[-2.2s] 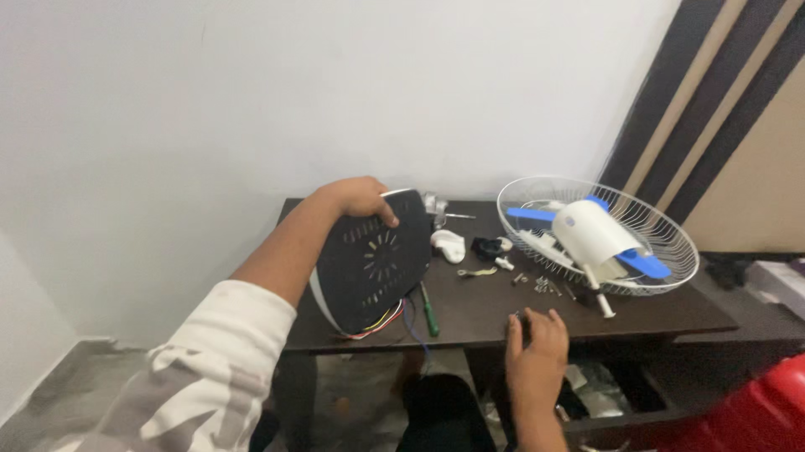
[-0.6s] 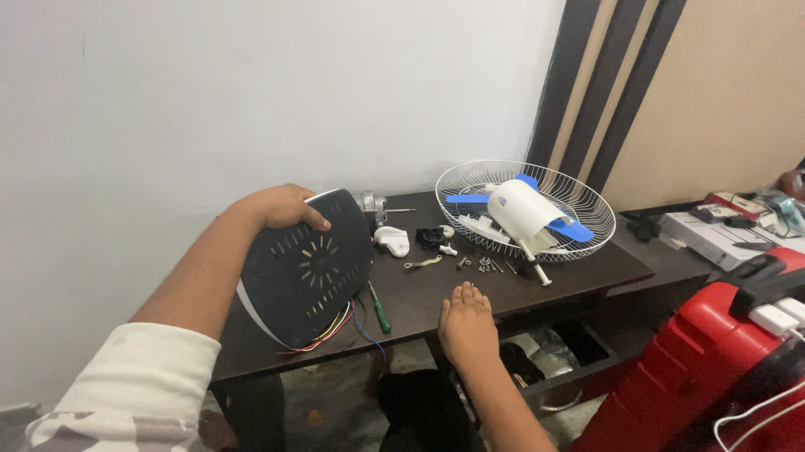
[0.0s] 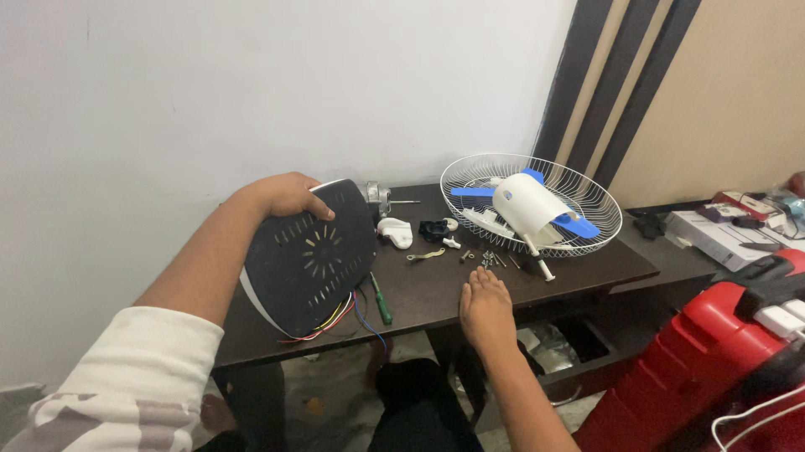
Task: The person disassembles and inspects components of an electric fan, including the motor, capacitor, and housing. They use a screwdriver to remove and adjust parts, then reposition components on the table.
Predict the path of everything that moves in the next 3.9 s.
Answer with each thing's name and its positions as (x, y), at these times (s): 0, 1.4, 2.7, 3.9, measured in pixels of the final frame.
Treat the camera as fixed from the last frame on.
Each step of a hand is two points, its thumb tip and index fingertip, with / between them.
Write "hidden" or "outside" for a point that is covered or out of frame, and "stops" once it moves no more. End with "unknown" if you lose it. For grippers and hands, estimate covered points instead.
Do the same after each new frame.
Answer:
black vented base cover: (312, 259) (287, 259) (262, 277) (269, 266)
white fan base housing: (253, 295) (273, 192) (167, 235) (172, 235)
green screwdriver: (380, 300) (380, 300) (389, 281) (353, 290)
left hand: (327, 221)/(329, 209) (289, 222)/(294, 199) (328, 238)/(318, 228) (321, 225)/(301, 203)
right hand: (466, 285)/(474, 273) (466, 291)/(476, 271) (387, 287)/(399, 283) (358, 291)/(359, 297)

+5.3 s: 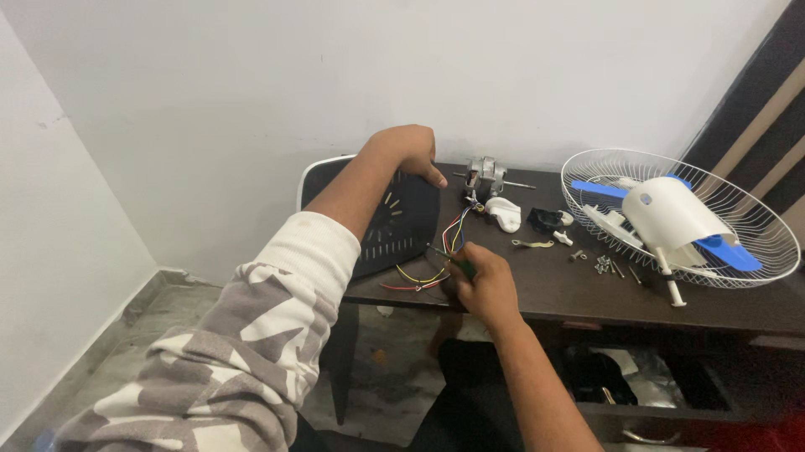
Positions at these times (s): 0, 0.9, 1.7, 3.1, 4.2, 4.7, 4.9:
right hand: (450, 270)/(456, 262) (458, 254)/(455, 250) (450, 258)/(458, 258) (461, 259)/(460, 248) (462, 266)/(455, 251) (451, 261)/(453, 253) (453, 263)/(455, 256)

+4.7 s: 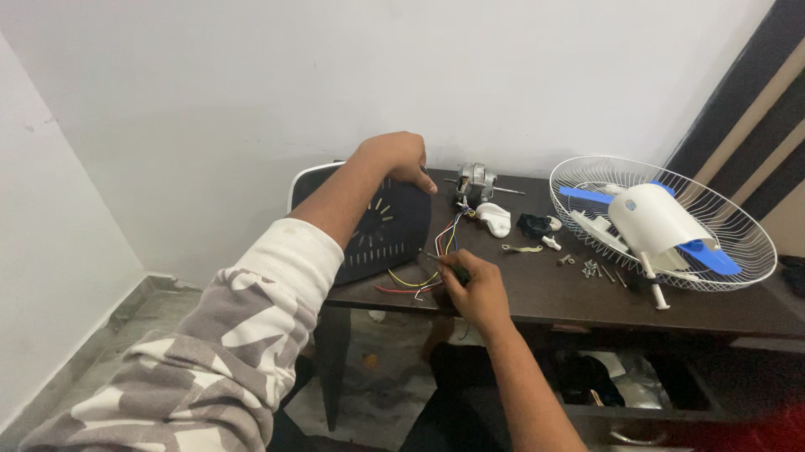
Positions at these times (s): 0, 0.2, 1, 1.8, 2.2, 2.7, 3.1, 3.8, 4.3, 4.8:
green screwdriver: (450, 266) (448, 264) (450, 269) (446, 267) (467, 259) (449, 250) hidden hidden hidden hidden
right hand: (439, 266)/(442, 257) (442, 267)/(444, 260) (442, 272)/(440, 262) (441, 270)/(444, 266) (457, 260)/(459, 249) (439, 252)/(448, 240) (421, 251)/(431, 252) (422, 256)/(432, 252) stops

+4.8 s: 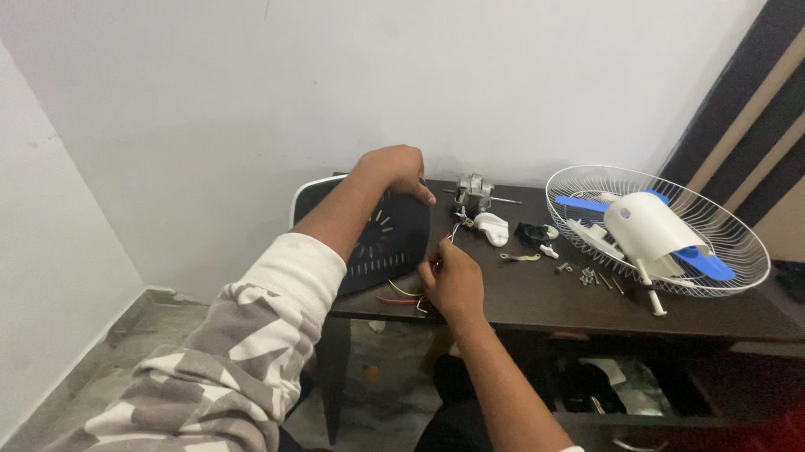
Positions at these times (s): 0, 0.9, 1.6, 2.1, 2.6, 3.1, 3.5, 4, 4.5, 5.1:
black vented base cover: (374, 234) (375, 227) (375, 228) (376, 226) (369, 225) (366, 224) (366, 223) (368, 224) (366, 228) (400, 234)
white fan base housing: (303, 187) (302, 182) (304, 182) (305, 180) (300, 178) (299, 176) (299, 175) (300, 176) (298, 180) (340, 177)
small metal screw: hidden hidden (443, 287) (440, 289) (483, 271) (527, 278) (560, 283) (600, 289) hidden hidden
left hand: (428, 205)/(411, 183) (428, 202)/(406, 183) (429, 202)/(409, 182) (428, 200)/(409, 181) (427, 200)/(411, 175) (427, 199)/(405, 180) (426, 199)/(407, 179) (429, 199)/(408, 177) (427, 202)/(410, 177) (456, 221)/(451, 193)
right hand: (424, 261)/(435, 260) (493, 241)/(473, 244) (455, 294)/(448, 283) (445, 294)/(445, 287) (487, 272)/(487, 269) (600, 296)/(603, 290) (606, 295)/(616, 289) (599, 291)/(605, 291) (596, 287)/(601, 290) (514, 300)/(515, 295)

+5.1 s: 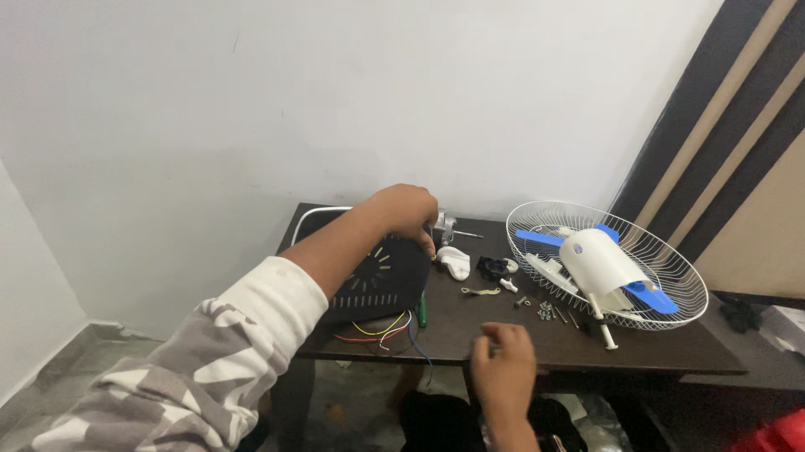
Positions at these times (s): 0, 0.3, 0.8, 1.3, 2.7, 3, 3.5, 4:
black vented base cover: (371, 270) (366, 269) (370, 263) (363, 251) (367, 271) (377, 268) (435, 244) (529, 231)
white fan base housing: (312, 213) (309, 215) (348, 217) (370, 204) (366, 214) (347, 210) (352, 252) (356, 251)
left hand: (426, 258)/(421, 230) (422, 246)/(432, 209) (325, 284)/(299, 260) (313, 277)/(301, 247) (303, 265)/(294, 248) (289, 261)/(291, 251) (312, 273)/(286, 253) (311, 276)/(293, 257)
right hand: (484, 337)/(485, 331) (421, 282)/(428, 276) (413, 271)/(444, 258) (419, 274)/(429, 265) (430, 275)/(438, 287) (443, 275)/(448, 273) (479, 289)/(474, 284) (536, 244)/(540, 245)

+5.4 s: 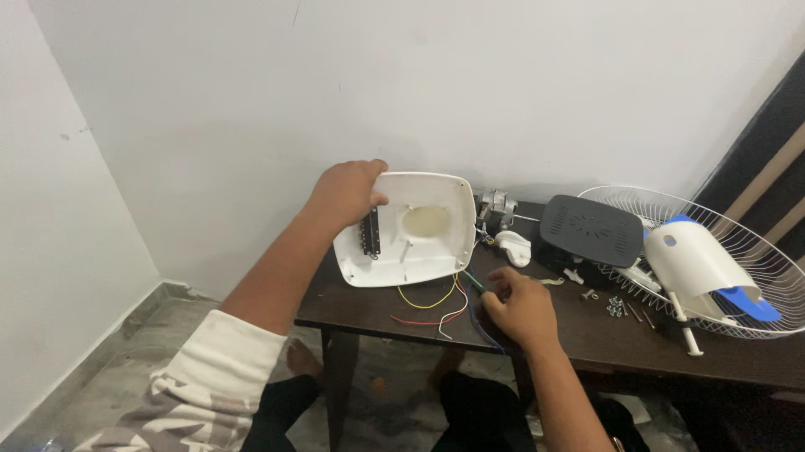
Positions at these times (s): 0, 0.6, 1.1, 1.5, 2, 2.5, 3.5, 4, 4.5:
white fan base housing: (406, 229) (394, 226) (405, 214) (403, 213) stops
green screwdriver: (474, 281) (528, 267) (408, 271) (407, 273) (405, 274) (400, 264) stops
left hand: (386, 206)/(382, 173) (359, 240)/(354, 238) (389, 262)/(386, 247) (387, 258)/(381, 248) (386, 258)/(378, 247) (380, 258)/(370, 238) (382, 256)/(370, 240) (381, 255)/(369, 235) (376, 254)/(367, 232)
right hand: (486, 296)/(490, 281) (517, 264)/(529, 262) (404, 271)/(411, 262) (404, 279)/(409, 268) (405, 281)/(404, 269) (405, 274)/(409, 268) stops

